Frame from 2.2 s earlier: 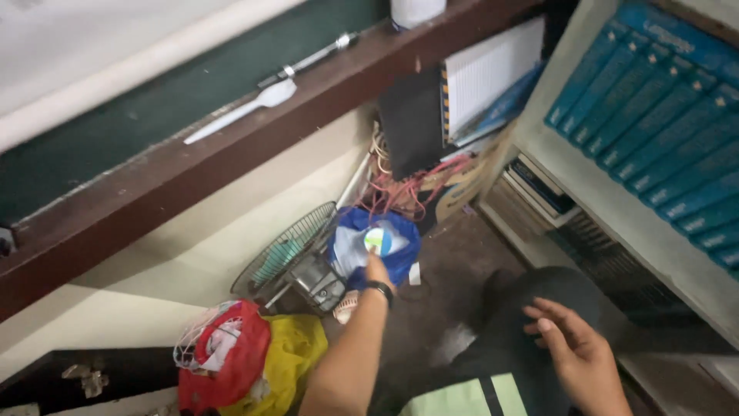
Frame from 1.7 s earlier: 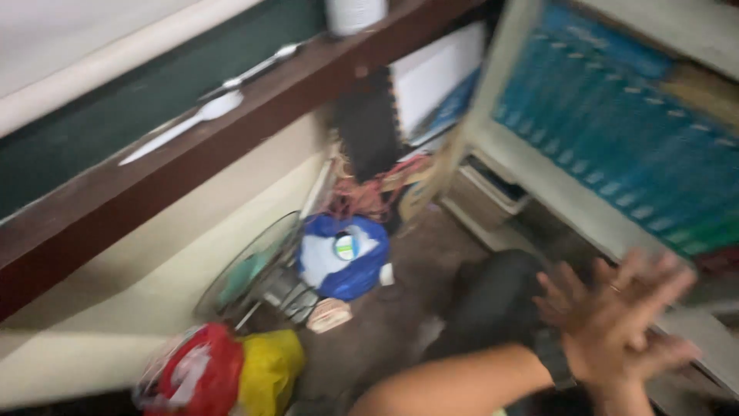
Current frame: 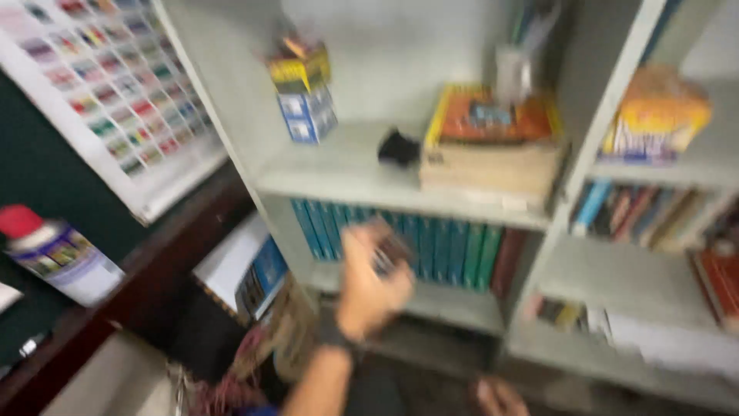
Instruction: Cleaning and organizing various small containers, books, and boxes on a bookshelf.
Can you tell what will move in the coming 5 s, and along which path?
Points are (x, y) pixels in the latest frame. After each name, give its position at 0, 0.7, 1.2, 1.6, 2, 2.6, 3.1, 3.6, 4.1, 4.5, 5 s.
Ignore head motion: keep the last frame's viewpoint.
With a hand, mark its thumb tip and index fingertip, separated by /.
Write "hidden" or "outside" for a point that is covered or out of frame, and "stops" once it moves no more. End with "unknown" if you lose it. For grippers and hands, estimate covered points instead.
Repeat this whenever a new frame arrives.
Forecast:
small round brown container: (390, 254) outside outside outside outside outside outside outside outside (406, 398) (396, 374)
round dark brown lid: hidden outside outside outside outside outside outside outside outside outside (428, 382)
left hand: (401, 268)/(386, 235) outside/(463, 413) outside/(463, 398) (427, 401)/outside (428, 405)/outside (447, 407)/outside outside/(461, 404) outside (419, 393)/outside (402, 376)/(428, 387) (386, 353)/(416, 360)
right hand: (482, 389)/(480, 378) outside/(476, 414) outside/(480, 403) outside/(494, 406) outside/(499, 399) outside/(479, 405) outside/(479, 407) outside outside/(466, 409) outside/(437, 398) (475, 132)/(467, 114)

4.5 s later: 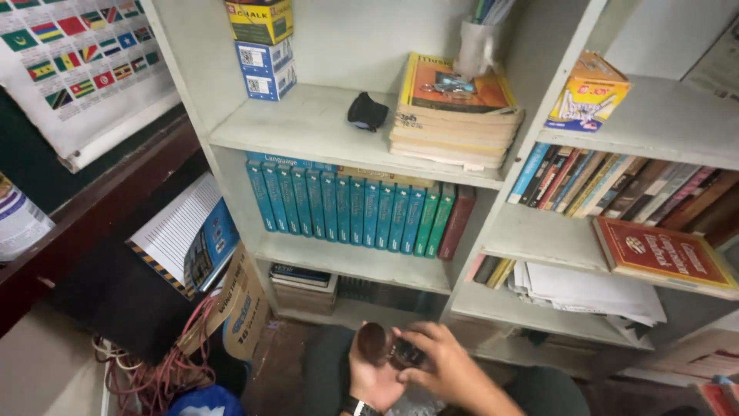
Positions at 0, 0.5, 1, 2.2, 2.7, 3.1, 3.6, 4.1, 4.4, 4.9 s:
small round brown container: (372, 343) (357, 327) (362, 327) (385, 342) (387, 342) (388, 345) (390, 344) (390, 346) (391, 345) (382, 345)
round dark brown lid: (406, 354) (387, 331) (388, 329) hidden hidden hidden hidden hidden hidden hidden
small round metal trinket: (453, 83) (445, 86) (454, 86) (383, 334) (379, 332) (384, 337) (388, 337) (390, 339) (390, 335) (381, 334)
left hand: (366, 325)/(392, 332) (347, 310)/(376, 313) (348, 313)/(379, 315) (368, 316)/(390, 328) (372, 315)/(395, 328) (374, 318)/(396, 331) (375, 319)/(393, 335) (378, 318)/(396, 335) (376, 319)/(396, 334) (370, 322)/(390, 333)
right hand: (400, 377)/(402, 338) (442, 97)/(435, 81) (463, 100)/(467, 91) (388, 332)/(378, 321) (386, 330)/(380, 323) (385, 336)/(384, 333) (392, 332)/(394, 328) (395, 329)/(400, 320) (399, 321)/(395, 316) (389, 339)/(386, 326)

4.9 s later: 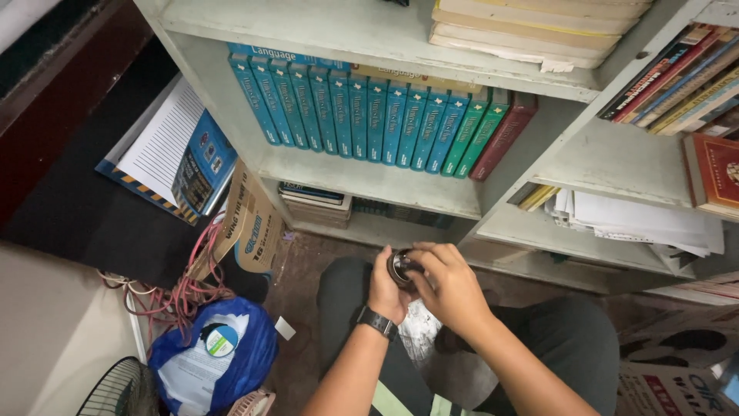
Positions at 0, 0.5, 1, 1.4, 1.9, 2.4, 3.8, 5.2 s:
small round brown container: (402, 269) (409, 274) (416, 280) (483, 336) (522, 372) (520, 355) (359, 253) (413, 286)
round dark brown lid: hidden hidden hidden (505, 361) (537, 409) (529, 398) (393, 257) (428, 290)
small round metal trinket: (403, 266) (418, 271) (435, 279) (565, 339) outside outside hidden hidden
left hand: (389, 246)/(410, 256) (396, 248)/(416, 260) (408, 253)/(432, 267) (484, 303)/(512, 337) (539, 345)/(547, 393) (531, 334)/(541, 381) (348, 237)/(380, 238) (408, 250)/(417, 278)
right hand: (412, 273)/(409, 260) (419, 271)/(424, 267) (452, 266)/(462, 280) (591, 316)/(565, 317) outside outside (463, 266)/(456, 273) (433, 306)/(407, 279)

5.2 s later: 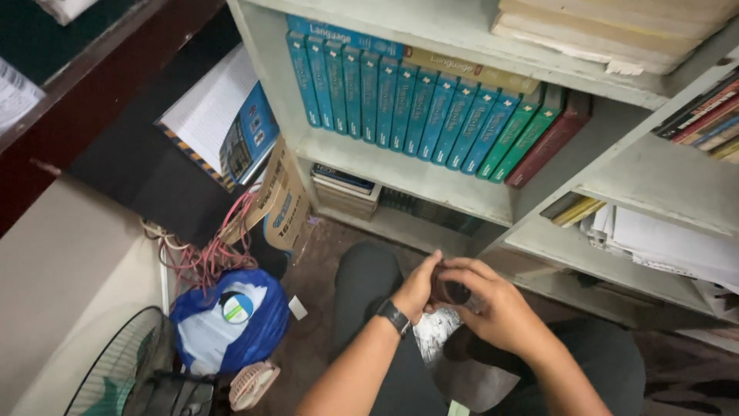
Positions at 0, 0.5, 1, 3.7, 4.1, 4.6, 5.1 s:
small round brown container: (440, 285) (460, 272) (419, 275) hidden (213, 311) stops
round dark brown lid: (457, 290) (475, 274) (439, 273) hidden hidden hidden hidden
orange-yellow Joy chalk box: hidden hidden hidden outside (478, 283) (480, 318) (473, 326)
left hand: (439, 249)/(445, 278) (465, 276)/(459, 251) (433, 298)/(427, 249) (470, 279)/(464, 271) (448, 274)/(489, 277) (458, 282)/(484, 283) (472, 291)/(487, 310)
right hand: (461, 307)/(438, 276) (475, 262)/(479, 266) (460, 270)/(450, 261) outside (460, 328)/(494, 301) (521, 336)/(514, 314) (502, 358)/(489, 310)

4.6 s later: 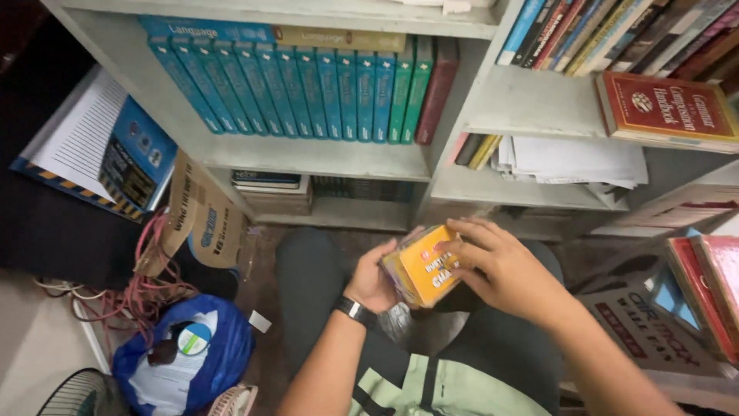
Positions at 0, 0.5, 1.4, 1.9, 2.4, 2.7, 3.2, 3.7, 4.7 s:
orange-yellow Joy chalk box: (424, 267) (417, 275) (441, 259) (418, 258) (417, 248) (419, 253) (414, 258) (418, 262) (425, 260)
left hand: (397, 241)/(422, 235) (410, 244)/(428, 257) (417, 258)/(417, 233) (393, 235)/(393, 237) (391, 236)/(391, 238) (389, 238)/(394, 238) (377, 234)/(384, 236) (386, 237)/(391, 241) (398, 243)/(401, 243)
right hand: (457, 269)/(446, 250) (447, 294)/(424, 255) (490, 221)/(478, 206) (481, 225)/(477, 207) (403, 268)/(401, 253) (406, 279)/(416, 283) (426, 305)/(425, 281) (411, 329)/(420, 298) (415, 295)/(402, 278)

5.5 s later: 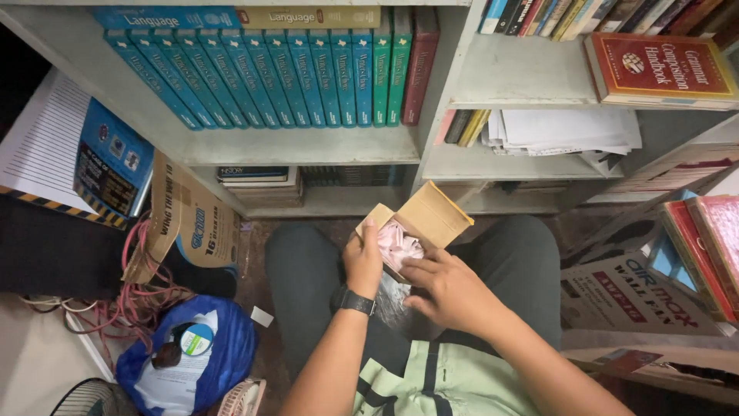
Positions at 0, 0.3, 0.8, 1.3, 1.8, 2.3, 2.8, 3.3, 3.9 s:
orange-yellow Joy chalk box: (404, 243) (407, 245) (411, 245) (412, 241) (401, 239) (410, 222) (422, 232) (412, 235) (413, 234)
left hand: (370, 221)/(375, 227) (375, 222)/(379, 226) (381, 225)/(386, 230) (383, 225)/(387, 231) (366, 216)/(374, 223) (355, 213)/(386, 207) (404, 233)/(390, 214) (390, 229)/(394, 212) (406, 230)/(393, 212)
right hand: (402, 301)/(403, 275) (424, 279)/(417, 263) (423, 285)/(412, 276) (406, 260)/(409, 258) (433, 259)/(430, 244) (425, 261)/(419, 244) (479, 211)/(482, 187) (428, 250)/(422, 233) (421, 261)/(417, 245)

